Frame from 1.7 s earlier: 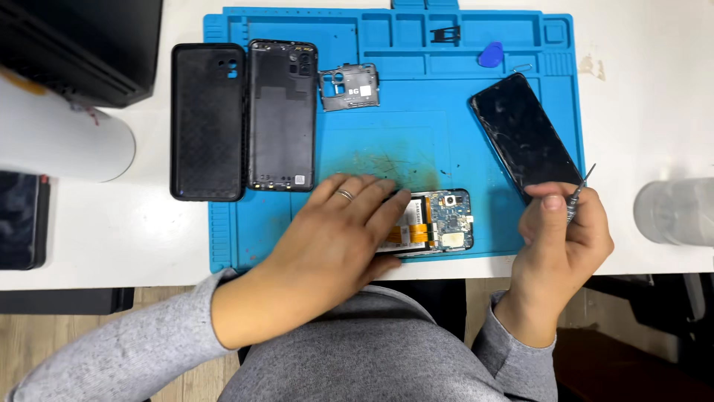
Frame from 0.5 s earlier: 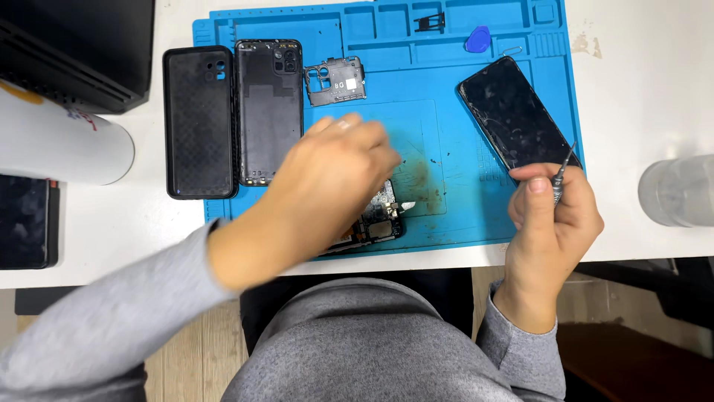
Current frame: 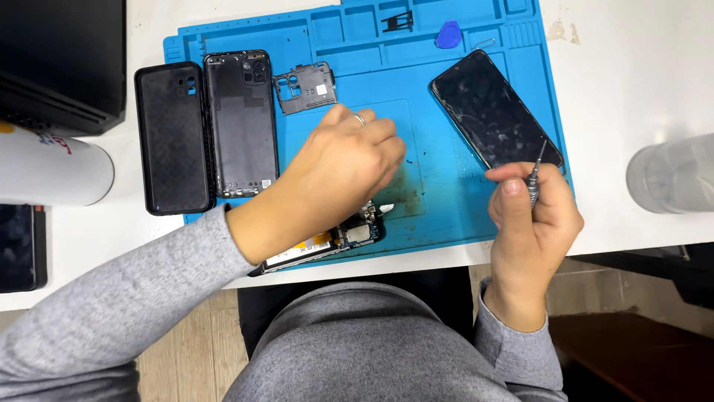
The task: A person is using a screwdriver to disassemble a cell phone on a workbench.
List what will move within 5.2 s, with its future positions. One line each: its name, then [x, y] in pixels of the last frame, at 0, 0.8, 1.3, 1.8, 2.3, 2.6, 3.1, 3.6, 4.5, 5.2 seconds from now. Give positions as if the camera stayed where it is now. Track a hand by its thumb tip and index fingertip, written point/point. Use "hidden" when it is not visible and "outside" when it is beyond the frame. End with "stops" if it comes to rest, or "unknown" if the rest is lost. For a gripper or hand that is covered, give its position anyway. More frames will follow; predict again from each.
left hand: [384, 150]/[376, 169] [410, 147]/[406, 143] [316, 15]/[311, 17] [287, 23]/[289, 27] [345, 60]/[349, 53] [408, 165]/[392, 164] [400, 162]/[395, 165] [419, 156]/[414, 160] [420, 192]/[408, 194] [422, 177]/[412, 183]

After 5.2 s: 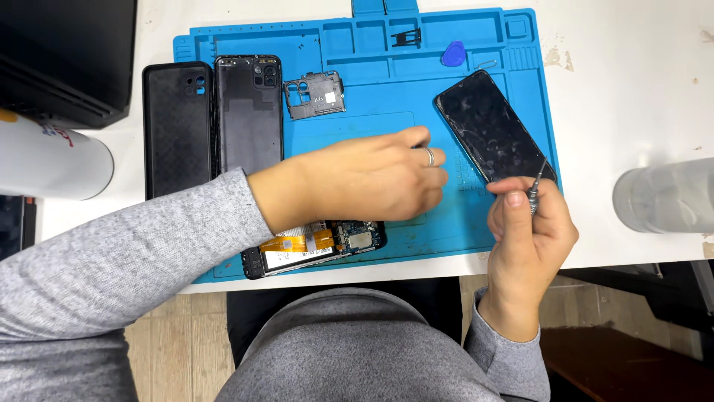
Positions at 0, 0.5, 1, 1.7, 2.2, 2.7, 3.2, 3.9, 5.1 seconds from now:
left hand: [423, 188]/[414, 192] [426, 196]/[408, 199] [409, 170]/[412, 179] [278, 35]/[283, 39] [303, 40]/[303, 41] [284, 37]/[292, 40] [285, 46]/[294, 42] [405, 181]/[398, 198] [292, 34]/[297, 36]

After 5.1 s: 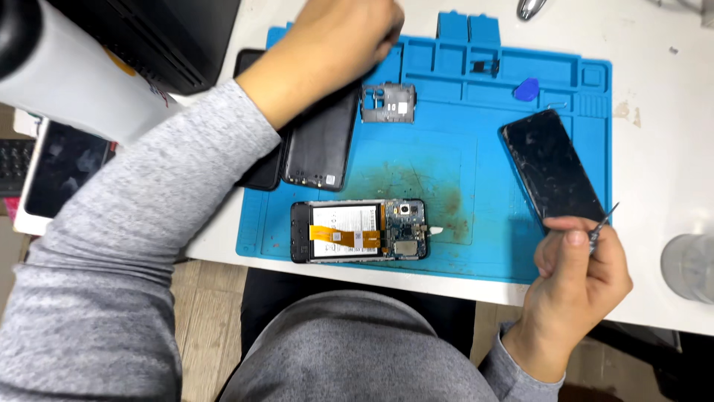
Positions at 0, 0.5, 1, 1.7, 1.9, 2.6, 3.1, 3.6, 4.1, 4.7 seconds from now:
precision screwdriver: [592, 238] [594, 230] [595, 231] [590, 230] [588, 229] [585, 239] [597, 244] [621, 255] [604, 265] [626, 274]
opened phone with exposed battery and circuit board: [359, 231] [372, 224] [361, 162] [382, 158] [435, 207] [429, 212] [424, 214] stops
left hand: [375, 37]/[379, 40] [371, 272]/[391, 202] [352, 213]/[364, 128] [385, 197]/[394, 133] [428, 236]/[441, 185] [386, 248]/[429, 163] [376, 241]/[419, 167] [323, 169]/[309, 178] [365, 290]/[338, 254] [350, 233]/[319, 205]
right hand: [580, 228]/[552, 228] [581, 224]/[555, 225] [582, 221]/[556, 224] [578, 222]/[552, 223] [574, 221]/[550, 221] [597, 238]/[584, 217] [611, 244]/[610, 231] [640, 257]/[630, 249] [634, 266]/[632, 262] [652, 278]/[649, 273]

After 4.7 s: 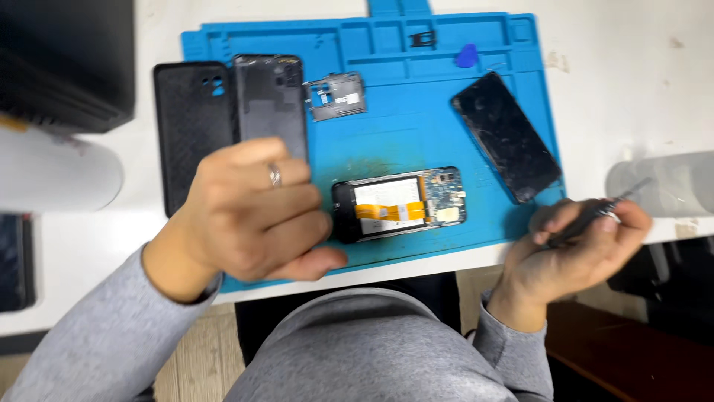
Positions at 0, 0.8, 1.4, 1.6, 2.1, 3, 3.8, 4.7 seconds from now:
precision screwdriver: [588, 219] [578, 218] [572, 217] [571, 216] [569, 217] [566, 220] [574, 212] [525, 209]
left hand: [341, 264]/[296, 235] [262, 193]/[238, 89] [261, 212]/[239, 224] [261, 215]/[242, 229] [266, 217]/[244, 237] [318, 115]/[311, 100] [345, 214]/[350, 165] [360, 242]/[352, 185]
right hand: [611, 219]/[606, 213] [595, 220]/[600, 208] [587, 217]/[589, 205] [586, 217]/[588, 205] [584, 219]/[585, 209] [582, 219]/[584, 211] [584, 212]/[592, 207] [526, 221]/[547, 209]

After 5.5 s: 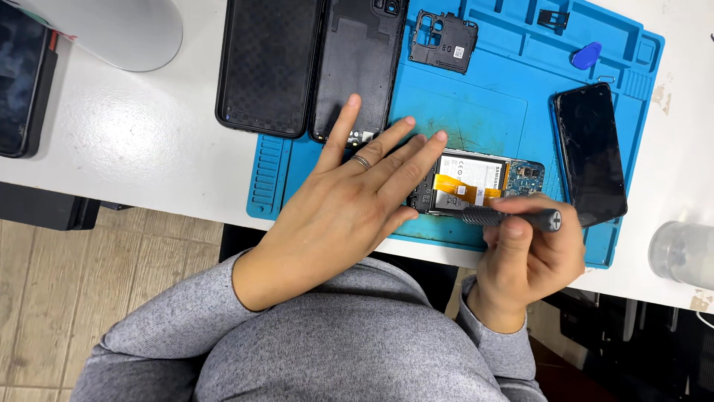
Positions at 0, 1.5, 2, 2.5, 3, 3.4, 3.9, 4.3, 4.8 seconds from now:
precision screwdriver: [499, 218] [484, 219] [484, 221] [478, 203] [484, 211] [474, 213] [480, 215] [493, 214] [500, 219]
right hand: [523, 220]/[507, 207] [479, 224]/[493, 208] [460, 229]/[468, 210] [482, 211]/[472, 187] [478, 211]/[474, 198] [451, 222]/[486, 197] [464, 218]/[484, 202] [464, 210]/[492, 207] [484, 212]/[495, 207]

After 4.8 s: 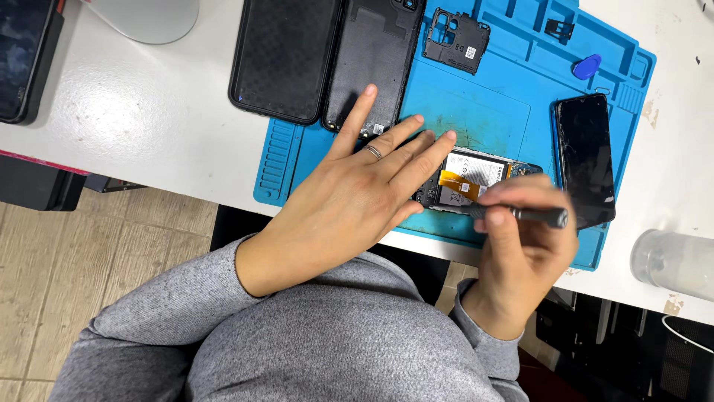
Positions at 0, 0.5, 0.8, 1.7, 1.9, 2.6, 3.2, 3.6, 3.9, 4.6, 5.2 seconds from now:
precision screwdriver: [508, 213] [516, 225] [482, 247] [451, 250] [445, 247] [523, 250] [511, 218] [508, 214] [507, 215] [497, 219] [494, 214]
left hand: [418, 205]/[452, 136] [418, 205]/[452, 134] [421, 203]/[455, 135] [428, 205]/[447, 154] [427, 210]/[444, 157] [425, 212]/[446, 156] [424, 210]/[444, 156] stops
right hand: [493, 205]/[503, 202] [502, 230]/[529, 226] [473, 247]/[500, 259] [448, 254]/[457, 263] [441, 254]/[445, 259] [514, 251]/[526, 244] [513, 219]/[506, 205] [509, 215]/[500, 203] [509, 216]/[501, 204] [482, 212]/[463, 205] [479, 197]/[479, 203]

